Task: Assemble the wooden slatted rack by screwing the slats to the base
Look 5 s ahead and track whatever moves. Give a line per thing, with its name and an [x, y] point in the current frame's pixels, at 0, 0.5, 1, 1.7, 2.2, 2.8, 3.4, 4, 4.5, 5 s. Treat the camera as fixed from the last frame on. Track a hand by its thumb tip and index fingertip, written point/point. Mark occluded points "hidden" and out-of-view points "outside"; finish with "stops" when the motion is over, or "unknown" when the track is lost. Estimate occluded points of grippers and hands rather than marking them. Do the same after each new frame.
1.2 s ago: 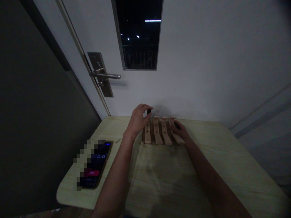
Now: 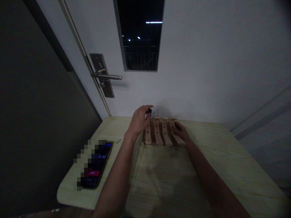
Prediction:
left hand: [149, 114]/[155, 108] [151, 115]/[155, 111] [151, 114]/[152, 111] [148, 115]/[154, 112] [150, 114]/[153, 112] [156, 117]/[156, 112] [152, 117]/[155, 110] [148, 116]/[153, 110] [149, 114]/[153, 109] [151, 114]/[153, 111]

